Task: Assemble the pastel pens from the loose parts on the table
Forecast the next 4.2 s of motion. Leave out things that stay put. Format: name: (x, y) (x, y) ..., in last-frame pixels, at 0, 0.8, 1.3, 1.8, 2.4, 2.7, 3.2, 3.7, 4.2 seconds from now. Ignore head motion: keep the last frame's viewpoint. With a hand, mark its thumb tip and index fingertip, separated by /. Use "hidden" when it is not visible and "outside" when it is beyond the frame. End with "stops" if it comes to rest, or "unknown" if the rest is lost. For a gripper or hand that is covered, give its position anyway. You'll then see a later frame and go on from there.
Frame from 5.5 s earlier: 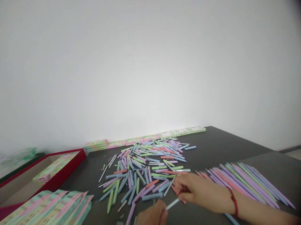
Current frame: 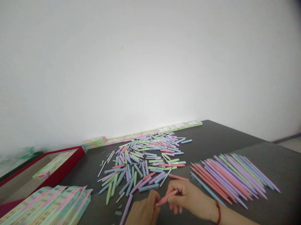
white pen refill: (157, 204) (161, 212) (154, 189) (149, 180) hidden hidden hidden hidden hidden
pink pen barrel: (167, 198) (168, 208) (179, 173) (164, 179) (157, 181) (152, 182) hidden hidden hidden
pile of loose pastel pen parts: (143, 160) (143, 160) (143, 160) (143, 160) (142, 159) (144, 158) (150, 153) stops
left hand: (155, 209)/(159, 206) (155, 212)/(160, 210) (147, 198)/(151, 198) (145, 188)/(151, 190) (156, 177)/(154, 173) (134, 165)/(137, 165) (123, 174)/(126, 169) unknown
right hand: (166, 199)/(169, 204) (171, 211)/(182, 218) (177, 175)/(185, 184) (168, 180)/(166, 179) (156, 169)/(155, 164) (168, 199)/(156, 186) (150, 180)/(149, 164) (155, 169)/(150, 159) (156, 187)/(152, 170)

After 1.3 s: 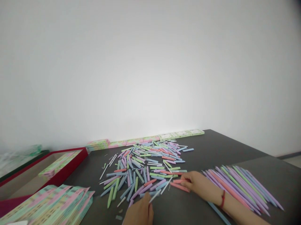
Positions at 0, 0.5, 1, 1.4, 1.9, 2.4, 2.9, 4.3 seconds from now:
white pen refill: (155, 196) (150, 186) hidden hidden hidden hidden hidden hidden
pink pen barrel: (180, 181) (165, 186) (158, 188) (153, 188) hidden hidden hidden hidden
pile of loose pastel pen parts: (145, 166) (145, 166) (144, 164) (147, 163) (152, 159) stops
left hand: (147, 204)/(152, 205) (146, 194)/(152, 196) (157, 184)/(155, 180) (136, 169)/(139, 170) (124, 178)/(128, 173) unknown
right hand: (178, 183)/(186, 193) (169, 188)/(167, 187) (157, 176)/(157, 170) (168, 208)/(157, 194) (151, 187)/(151, 170) (156, 176)/(151, 165) (157, 194)/(153, 176) (155, 181)/(151, 175)

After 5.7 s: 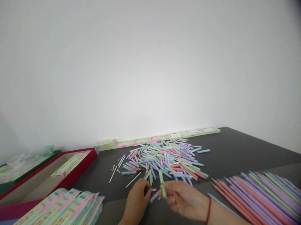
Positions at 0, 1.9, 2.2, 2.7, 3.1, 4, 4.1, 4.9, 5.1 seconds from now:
green pen barrel: (162, 185) (164, 192) (170, 186) (174, 178) (171, 179) (174, 175) (177, 175) (172, 196) (176, 207)
pile of loose pastel pen parts: (163, 160) hidden (171, 162) (170, 161) (170, 161) (170, 161) (170, 161) (170, 161) (167, 157)
right hand: (163, 184)/(162, 192) (165, 207)/(163, 202) (166, 197)/(165, 196) (170, 183)/(170, 184) (168, 187)/(170, 189) (167, 186)/(168, 185) (169, 182)/(169, 182) (175, 208)/(173, 203) (173, 177)/(171, 172)

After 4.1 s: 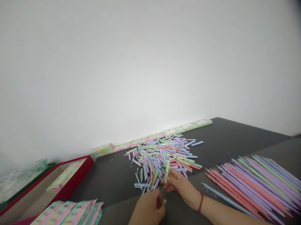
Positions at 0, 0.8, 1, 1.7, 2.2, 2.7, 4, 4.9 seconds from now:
green pen barrel: (167, 172) (165, 192) (168, 202) stops
small green pen plunger: (165, 201) hidden hidden (171, 199) (173, 200) hidden (173, 213) (173, 213)
pile of loose pastel pen parts: (163, 159) (163, 159) (160, 155) (156, 161) (153, 164) (154, 164) (155, 161) (161, 159)
right hand: (165, 179)/(165, 179) (173, 202)/(170, 198) (169, 173)/(166, 169) (153, 186)/(148, 172) (147, 156)/(147, 153) (152, 159)/(150, 153) (164, 174)/(157, 166) (165, 183)/(161, 182)

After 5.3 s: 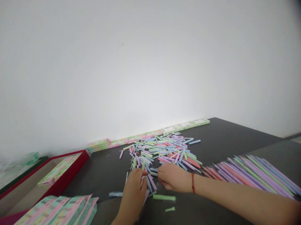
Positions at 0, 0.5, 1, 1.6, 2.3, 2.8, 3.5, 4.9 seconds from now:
green pen barrel: (164, 198) (164, 198) (162, 195) (140, 210) (163, 216) (156, 212) (153, 212) (159, 215)
small green pen plunger: (170, 209) (170, 209) (170, 209) (168, 209) (172, 206) (167, 214) stops
left hand: (144, 177)/(148, 177) (165, 217)/(166, 222) outside/(164, 223) (146, 203)/(150, 202) (163, 223)/(164, 223) (165, 219)/(161, 222) (165, 217)/(159, 222) (166, 216)/(163, 222)
right hand: (163, 184)/(161, 185) (174, 221)/(173, 224) (175, 195)/(173, 196) (175, 208)/(168, 203) (171, 209)/(173, 211) (171, 218)/(174, 218) (170, 211)/(170, 213) (169, 218)/(167, 217)

